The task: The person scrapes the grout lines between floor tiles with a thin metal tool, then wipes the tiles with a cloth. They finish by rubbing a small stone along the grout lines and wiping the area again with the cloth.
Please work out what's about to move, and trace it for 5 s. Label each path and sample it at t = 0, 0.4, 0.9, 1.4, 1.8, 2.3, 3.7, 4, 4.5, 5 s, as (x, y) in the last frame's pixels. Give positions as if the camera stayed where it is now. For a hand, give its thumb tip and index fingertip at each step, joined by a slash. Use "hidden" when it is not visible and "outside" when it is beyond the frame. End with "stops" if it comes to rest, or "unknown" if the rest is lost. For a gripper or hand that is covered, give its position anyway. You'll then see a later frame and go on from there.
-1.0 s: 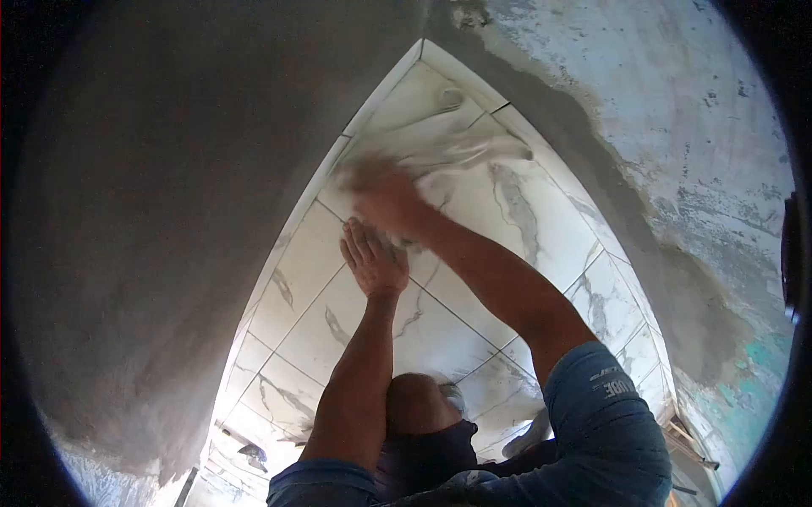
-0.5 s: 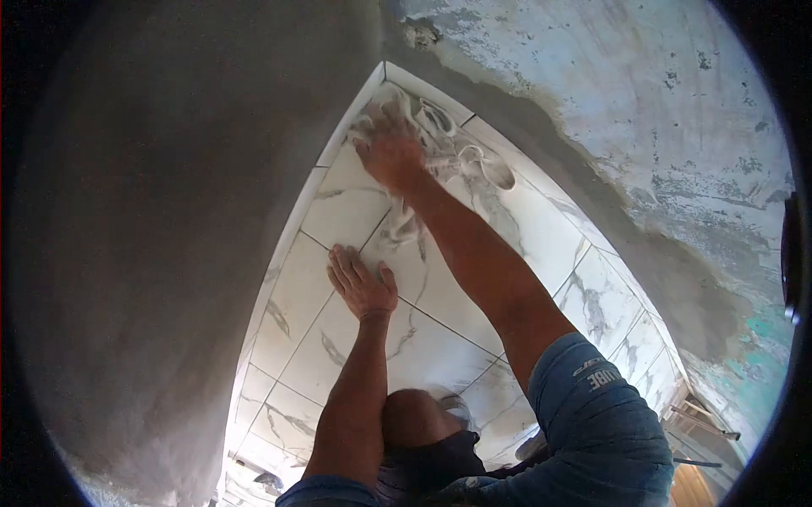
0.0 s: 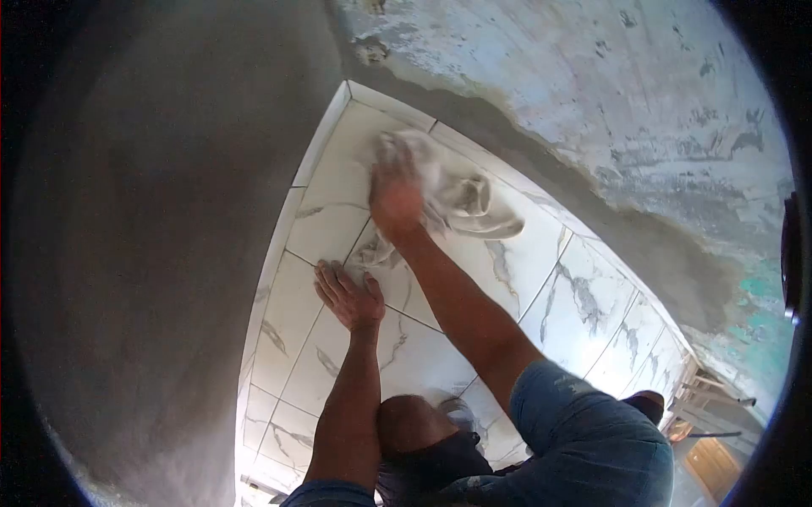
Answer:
dirty white cloth: (434, 193) (487, 215) (455, 184) (644, 327) (512, 300) (637, 351) (546, 297) (604, 281) (636, 323) (595, 279)
left hand: (366, 274)/(334, 262) (367, 273)/(335, 261) (367, 274)/(336, 261) (366, 271)/(331, 262) (375, 291)/(340, 280) (403, 384)/(372, 372) (514, 345)/(516, 331) (495, 346)/(497, 334) (519, 339)/(534, 318) (519, 330)/(536, 311)
right hand: (367, 167)/(383, 140) (459, 200)/(470, 178) (391, 191)/(391, 152) (635, 324)/(641, 319) (488, 328)/(486, 304) (647, 336)/(649, 334) (528, 312)/(532, 287) (598, 288)/(604, 276) (621, 323)/(637, 309) (583, 275)/(583, 255)

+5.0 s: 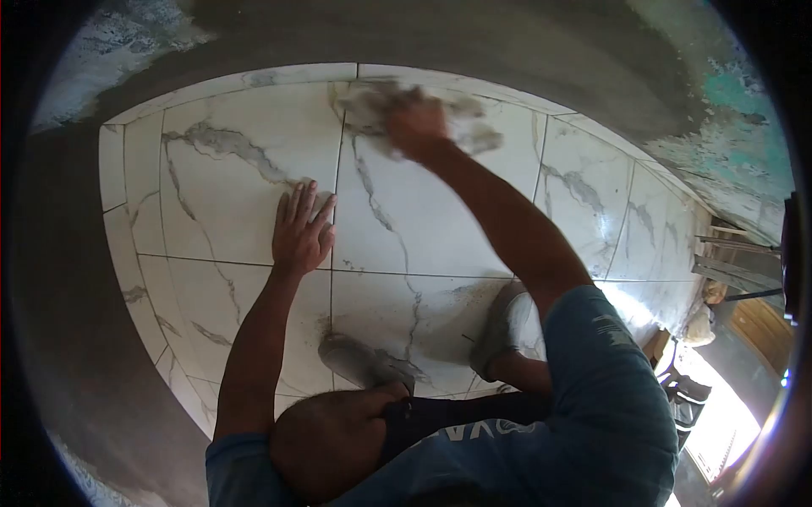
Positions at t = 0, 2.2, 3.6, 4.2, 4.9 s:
dirty white cloth: (412, 117) (562, 199) (562, 199) (562, 199) (570, 199)
thin orange and black metal blade: hidden hidden (394, 293) (392, 315) (405, 350)
small gray stone: hidden (372, 395) (372, 395) (372, 395) (313, 404)
left hand: (331, 228)/(334, 195) (312, 440)/(315, 446) (304, 360)/(301, 356) (344, 446)/(338, 448) (313, 400)/(304, 401)
right hand: (392, 122)/(376, 98) (560, 181)/(560, 154) (394, 305)/(374, 292) (391, 330)/(393, 320) (547, 200)/(564, 180)

